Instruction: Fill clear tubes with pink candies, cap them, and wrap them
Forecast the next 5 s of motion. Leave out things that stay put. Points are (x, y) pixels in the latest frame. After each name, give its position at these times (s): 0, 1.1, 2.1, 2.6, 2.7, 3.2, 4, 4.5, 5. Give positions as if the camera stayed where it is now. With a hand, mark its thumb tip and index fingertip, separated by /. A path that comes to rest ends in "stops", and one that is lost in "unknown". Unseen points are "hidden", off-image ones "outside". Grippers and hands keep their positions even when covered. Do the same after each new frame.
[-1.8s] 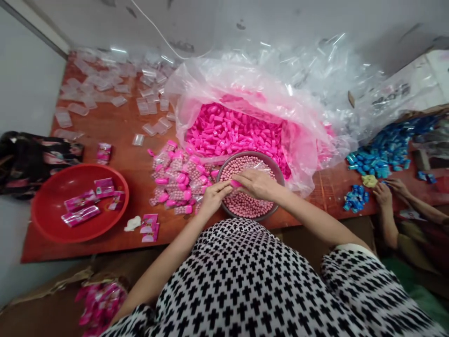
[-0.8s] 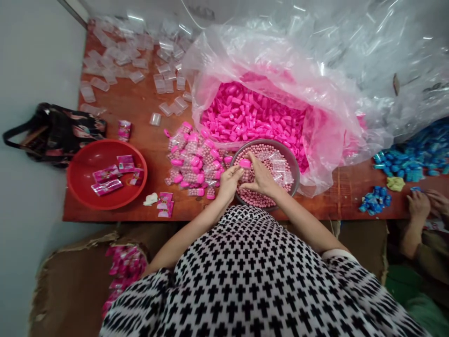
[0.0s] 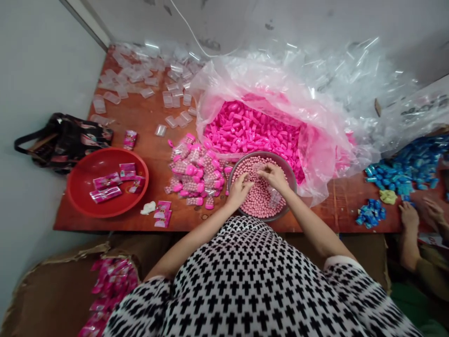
clear candy tube: (258, 171) (250, 180) (254, 183) (253, 175) (252, 175) (254, 172) (254, 172) (241, 179) (240, 183)
left hand: (252, 184)/(251, 175) (246, 183)/(247, 175) (251, 184)/(254, 181) (250, 178)/(255, 175) (250, 177)/(255, 174) (254, 174)/(256, 171) (256, 174)/(257, 169) (243, 181)/(243, 175) (240, 185)/(243, 179)
right hand: (258, 171)/(259, 173) (252, 184)/(251, 183) (257, 189)/(253, 184) (266, 176)/(266, 176) (270, 174)/(269, 174) (283, 152)/(282, 148) (269, 170)/(267, 161) (253, 182)/(252, 181) (256, 179)/(255, 180)

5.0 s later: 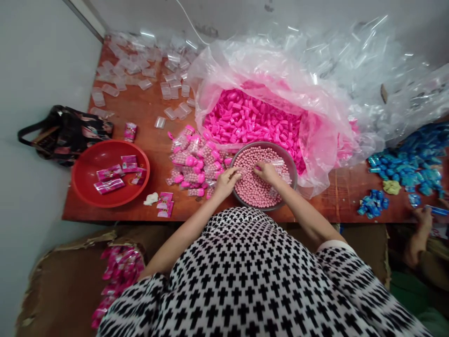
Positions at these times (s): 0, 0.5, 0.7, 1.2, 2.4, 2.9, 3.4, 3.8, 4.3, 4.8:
clear candy tube: (240, 172) (255, 171) (253, 171) (253, 172) (255, 174) (248, 172) (253, 183) (252, 177) hidden hidden
pink tube cap: hidden hidden hidden (258, 170) (260, 170) (254, 168) (258, 180) (256, 173) hidden hidden
clear candy tube: hidden hidden hidden hidden hidden hidden hidden hidden (275, 168) (258, 168)
left hand: (240, 174)/(242, 169) (252, 174)/(255, 169) (251, 173)/(253, 168) (256, 175)/(259, 170) (258, 174)/(260, 171) (251, 173)/(251, 168) (254, 181)/(259, 178) (252, 174)/(255, 170) (223, 164)/(223, 156) (253, 174)/(255, 169)
right hand: (256, 169)/(255, 170) (261, 169)/(261, 167) (269, 163)/(271, 165) (260, 173)/(257, 166) (260, 177)/(254, 163) (274, 173)/(268, 170) (260, 179)/(255, 178) (259, 169)/(251, 173) (275, 165)/(274, 163) (260, 167)/(261, 164)

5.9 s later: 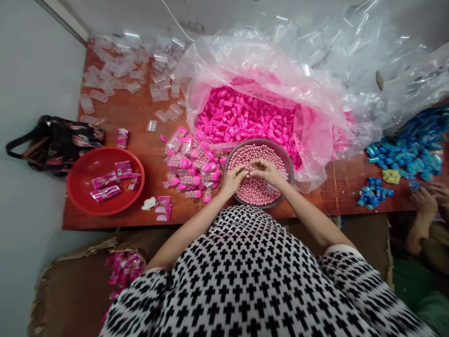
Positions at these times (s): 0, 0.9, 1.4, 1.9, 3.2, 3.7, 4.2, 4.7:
clear candy tube: (248, 168) (239, 176) (248, 169) (244, 164) (243, 168) (236, 171) (248, 179) (243, 181)
pink tube cap: hidden hidden hidden hidden (249, 166) (241, 162) (254, 175) (248, 177)
left hand: (247, 173)/(249, 167) (240, 176)/(239, 170) (246, 174)/(248, 169) (245, 165)/(247, 160) (244, 169)/(248, 165) (239, 168)/(241, 161) (247, 178)/(250, 173) (245, 177)/(248, 173)
right hand: (251, 173)/(250, 165) (250, 175)/(248, 176) (253, 166)/(249, 165) (267, 112)/(262, 112) (251, 172)/(247, 164) (264, 166)/(257, 157) (254, 170)/(248, 173) (247, 167)/(248, 175)

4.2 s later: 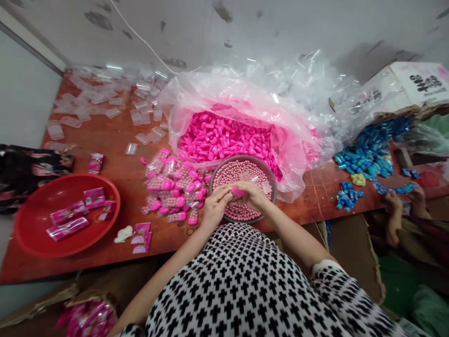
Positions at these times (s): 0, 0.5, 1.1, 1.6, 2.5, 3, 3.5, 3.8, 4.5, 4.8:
clear candy tube: (232, 195) (228, 198) (225, 200) (219, 197) hidden hidden hidden hidden hidden hidden
pink tube cap: (237, 191) (233, 193) (229, 193) (222, 189) hidden hidden hidden hidden hidden hidden
clear candy tube: hidden hidden hidden hidden hidden (233, 185) (233, 191) (231, 187) (224, 179) (223, 174)
left hand: (231, 195)/(234, 189) (229, 193)/(232, 190) (225, 196)/(228, 190) (214, 191)/(217, 185) (220, 192)/(221, 185) (231, 189)/(232, 182) (232, 194)/(234, 187) (228, 189)/(230, 184) (225, 179)/(227, 177) (224, 174)/(226, 170)
right hand: (236, 186)/(232, 190) (231, 183)/(232, 191) (229, 190)/(227, 193) (228, 187)/(220, 189) (235, 185)/(233, 188) (236, 191)/(235, 180) (236, 196)/(235, 194) (235, 189)/(238, 189) (231, 124)/(228, 124) (238, 139)/(239, 133)

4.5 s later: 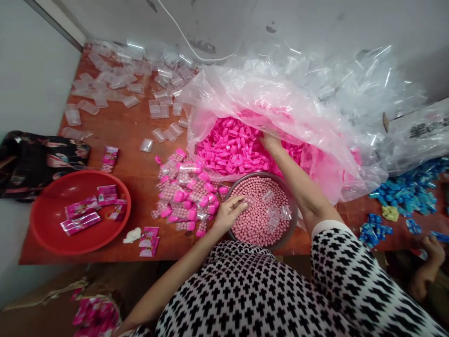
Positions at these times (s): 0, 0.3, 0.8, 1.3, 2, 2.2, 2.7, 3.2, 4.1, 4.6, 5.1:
clear candy tube: (245, 202) (245, 198) (252, 201) (251, 221) (248, 218) (249, 215) (237, 216) hidden hidden hidden hidden
pink tube cap: hidden hidden (260, 201) (257, 216) (254, 214) (254, 207) (242, 207) hidden hidden hidden hidden
clear candy tube: hidden hidden hidden hidden hidden hidden hidden (263, 197) (245, 204) (257, 213) (259, 219)
left hand: (246, 204)/(248, 198) (247, 200)/(248, 192) (255, 208)/(257, 200) (258, 228)/(259, 227) (250, 221)/(251, 212) (254, 219)/(253, 211) (242, 216)/(240, 209) (228, 217)/(228, 206) (241, 214)/(241, 203) (255, 218)/(256, 208) (255, 222)/(258, 216)
right hand: (260, 133)/(256, 132) (267, 156)/(268, 148) (261, 212)/(257, 201) (261, 226)/(260, 221) (254, 227)/(251, 207) (247, 227)/(255, 200) (238, 229)/(245, 201) (264, 199)/(268, 194) (250, 207)/(249, 203) (262, 221)/(257, 211) (261, 228)/(260, 225)

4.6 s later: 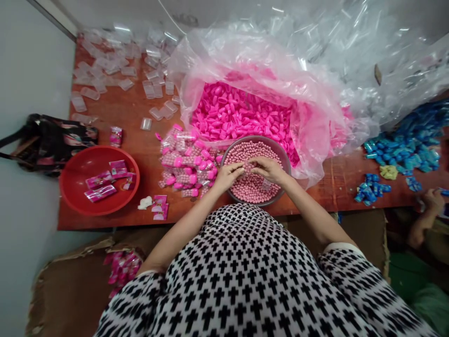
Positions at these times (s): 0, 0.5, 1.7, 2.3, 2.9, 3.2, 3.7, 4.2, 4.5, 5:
clear candy tube: (247, 167) (250, 173) (244, 155) (243, 155) (246, 163) (242, 167) (244, 170) (243, 173) (241, 170) (240, 170)
pink tube cap: hidden hidden (280, 128) (256, 149) (252, 159) (245, 162) (248, 165) (248, 170) (245, 163) (243, 162)
left hand: (245, 170)/(247, 165) (246, 174)/(249, 171) (247, 157)/(248, 154) (242, 156)/(243, 150) (246, 167)/(247, 161) (245, 169)/(248, 167) (248, 170)/(248, 177) (245, 174)/(247, 170) (244, 169)/(245, 166) (243, 168)/(242, 166)
right hand: (251, 171)/(247, 164) (251, 180)/(252, 179) (278, 128)/(280, 130) (258, 153)/(254, 148) (256, 165)/(249, 155) (252, 172)/(244, 162) (252, 172)/(245, 163) (250, 177)/(244, 164) (242, 183)/(244, 154) (240, 180)/(241, 155)

